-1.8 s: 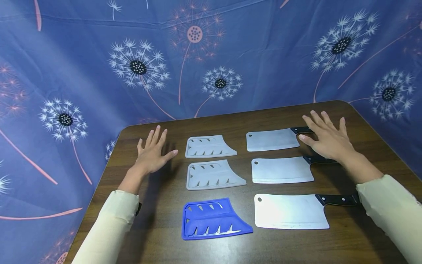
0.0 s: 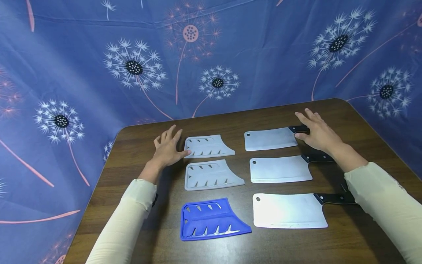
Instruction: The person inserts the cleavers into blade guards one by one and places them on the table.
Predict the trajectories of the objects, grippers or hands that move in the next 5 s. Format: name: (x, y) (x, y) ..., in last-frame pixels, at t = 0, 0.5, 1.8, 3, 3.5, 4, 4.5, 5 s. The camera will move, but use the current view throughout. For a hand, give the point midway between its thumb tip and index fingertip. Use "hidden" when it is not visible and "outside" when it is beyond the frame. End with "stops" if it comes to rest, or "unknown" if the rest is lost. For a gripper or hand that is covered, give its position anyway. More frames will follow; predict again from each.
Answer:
right hand: (302, 123) (306, 123) (311, 124) (311, 126) (312, 126) stops

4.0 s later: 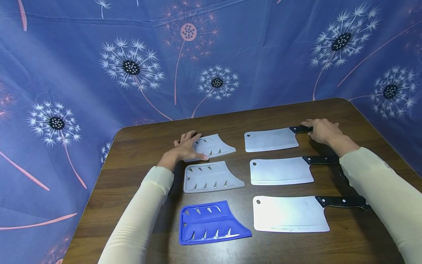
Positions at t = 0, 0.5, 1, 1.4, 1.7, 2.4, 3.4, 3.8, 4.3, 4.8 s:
translucent white blade guard: (207, 147) (207, 147) (207, 148) (207, 147) (207, 145) (207, 140) (207, 134) stops
steel cleaver with black handle: (279, 138) (279, 138) (279, 138) (281, 135) (280, 130) (276, 126) (274, 122) stops
left hand: (208, 145) (209, 146) (209, 148) (209, 148) (207, 145) (207, 140) (205, 135) (205, 134) unknown
right hand: (313, 128) (312, 129) (315, 130) (318, 127) (317, 122) (315, 118) (315, 116) (314, 117) stops

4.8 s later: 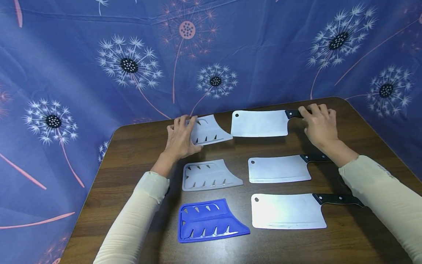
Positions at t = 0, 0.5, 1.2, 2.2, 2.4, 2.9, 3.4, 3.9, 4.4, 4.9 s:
translucent white blade guard: (205, 131) (205, 131) (206, 133) (207, 132) (208, 131) (208, 132) (214, 134) (217, 133) stops
steel cleaver with black handle: (270, 123) (271, 123) (271, 124) (260, 126) (257, 125) (257, 125) (250, 129) (236, 131) (233, 132) (234, 134)
left hand: (203, 131) (203, 132) (204, 132) (207, 132) (206, 132) (206, 132) (213, 134) (218, 133) (219, 133) (221, 135)
right hand: (310, 117) (311, 117) (310, 117) (298, 117) (296, 116) (296, 115) (289, 116) (271, 120) (266, 121) (266, 124)

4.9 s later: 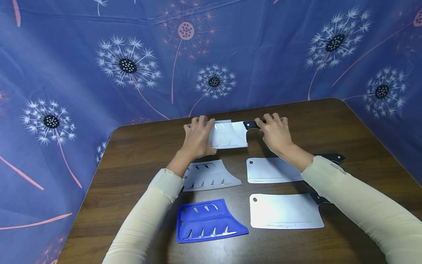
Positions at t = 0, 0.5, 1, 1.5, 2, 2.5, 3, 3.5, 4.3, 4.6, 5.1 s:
left hand: (219, 135) (219, 136) (221, 136) (222, 139) (221, 140) (221, 142) (222, 140) (218, 140) (210, 147) (209, 152) (206, 159)
right hand: (264, 124) (264, 127) (263, 127) (260, 127) (259, 127) (259, 131) (260, 131) (267, 133) (281, 137) (288, 138) (300, 140)

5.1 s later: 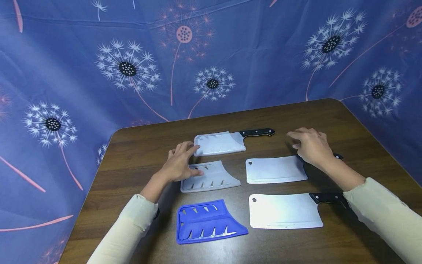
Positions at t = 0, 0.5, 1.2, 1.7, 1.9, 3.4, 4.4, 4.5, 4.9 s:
translucent white blade guard: (206, 177) (206, 177) (206, 177) (207, 177) (207, 176) (209, 176) (204, 157) (203, 157) (201, 155)
steel cleaver with black handle: (285, 168) (285, 168) (285, 168) (285, 168) (285, 168) (286, 165) (285, 147) (285, 145) (283, 144)
left hand: (205, 159) (208, 164) (209, 172) (211, 175) (212, 176) (211, 177) (203, 159) (202, 159) (200, 156)
right hand: (298, 140) (308, 145) (315, 153) (313, 156) (313, 157) (316, 156) (321, 137) stops

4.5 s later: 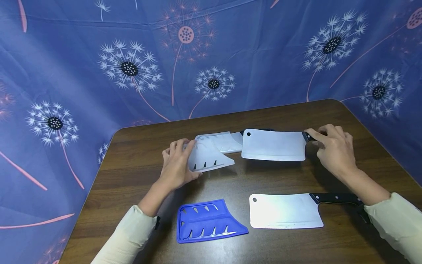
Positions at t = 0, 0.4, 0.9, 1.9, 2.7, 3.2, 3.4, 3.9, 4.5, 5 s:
steel cleaver with black handle: (286, 145) (284, 144) (284, 143) (281, 144) (279, 147) (273, 151) (269, 152) (266, 154) (266, 155) (262, 153)
right hand: (322, 136) (321, 134) (321, 134) (318, 135) (317, 135) (309, 139) (306, 140) (302, 141) (302, 143) (297, 143)

